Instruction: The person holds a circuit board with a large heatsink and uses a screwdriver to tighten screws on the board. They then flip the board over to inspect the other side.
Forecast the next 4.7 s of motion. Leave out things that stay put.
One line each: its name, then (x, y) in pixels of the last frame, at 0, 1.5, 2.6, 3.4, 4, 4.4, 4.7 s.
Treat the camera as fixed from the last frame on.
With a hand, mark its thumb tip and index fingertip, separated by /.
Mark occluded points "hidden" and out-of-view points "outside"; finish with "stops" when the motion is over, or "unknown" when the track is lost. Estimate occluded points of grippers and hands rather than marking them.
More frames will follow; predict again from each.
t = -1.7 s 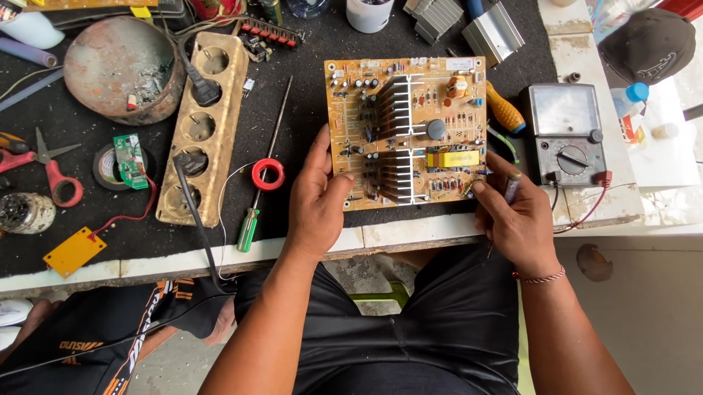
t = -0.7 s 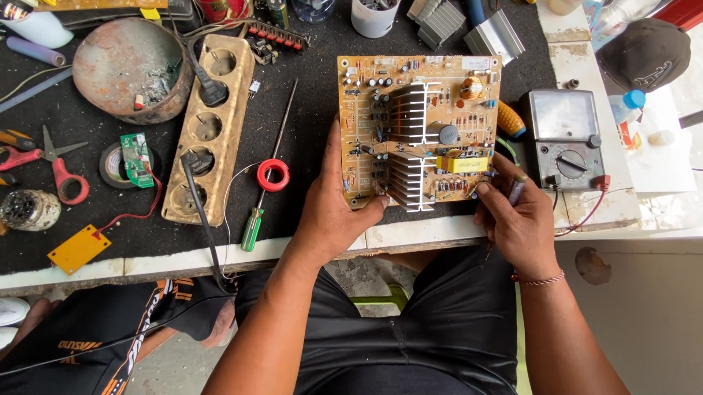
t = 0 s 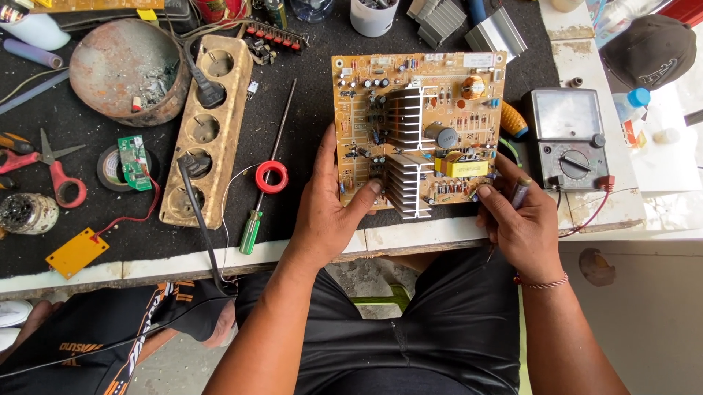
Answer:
left hand: (373, 184)/(329, 127) (350, 188)/(328, 130) (334, 185)/(337, 133) (334, 187)/(338, 132) (354, 202)/(331, 132) (356, 194)/(330, 131) (349, 197)/(326, 137)
right hand: (484, 188)/(494, 153) (484, 194)/(496, 159) (487, 191)/(498, 154) (489, 190)/(499, 153) (482, 195)/(489, 167) stops

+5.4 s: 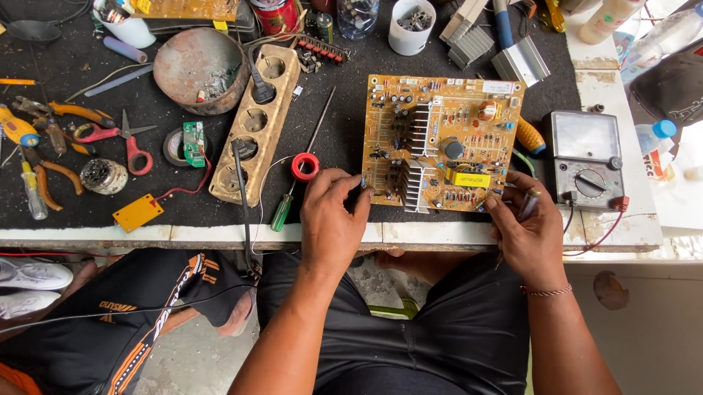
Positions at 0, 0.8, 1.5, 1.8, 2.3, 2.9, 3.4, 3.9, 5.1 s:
left hand: (369, 192)/(359, 178) (363, 196)/(362, 178) (372, 195)/(370, 184) (366, 193)/(359, 180) (368, 191)/(362, 184) (369, 192)/(366, 187) (374, 196)/(362, 181) (371, 196)/(364, 181) (367, 133)/(371, 132)

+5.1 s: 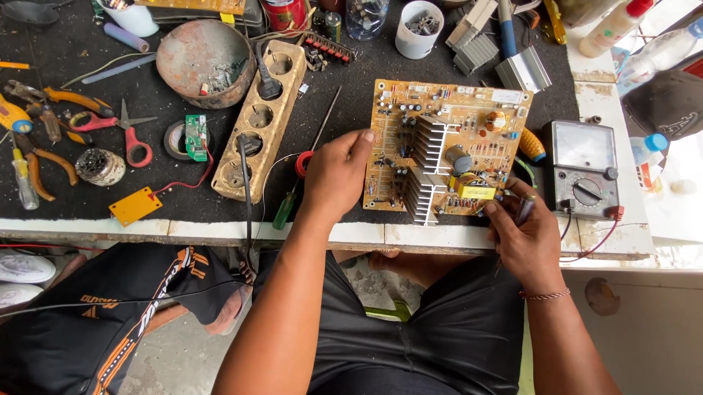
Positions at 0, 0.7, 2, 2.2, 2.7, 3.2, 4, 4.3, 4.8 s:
left hand: (374, 134)/(377, 133) (370, 146)/(375, 134) (363, 151)/(369, 137) (387, 199)/(366, 130) (373, 192)/(362, 136) (376, 199)/(364, 132) (362, 211)/(363, 139) (365, 208)/(365, 136) (369, 208)/(364, 142)

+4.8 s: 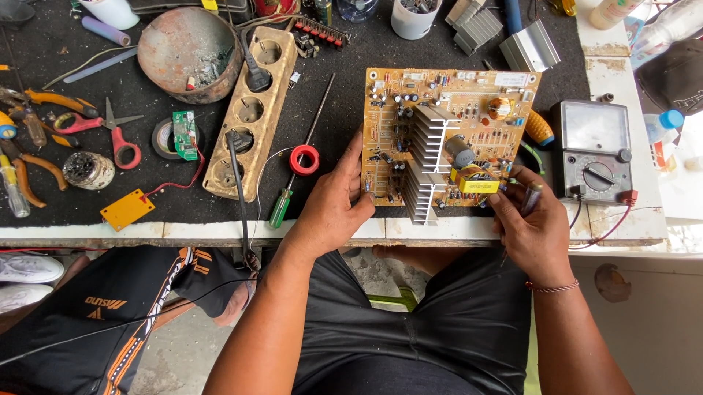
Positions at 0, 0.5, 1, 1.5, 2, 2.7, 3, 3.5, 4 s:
left hand: (369, 203)/(361, 134) (368, 202)/(361, 127) (395, 195)/(363, 123) (390, 201)/(356, 135) (389, 200)/(359, 130) (391, 200)/(358, 132) (400, 195)/(361, 129) (398, 190)/(364, 132) (366, 173)/(365, 137)

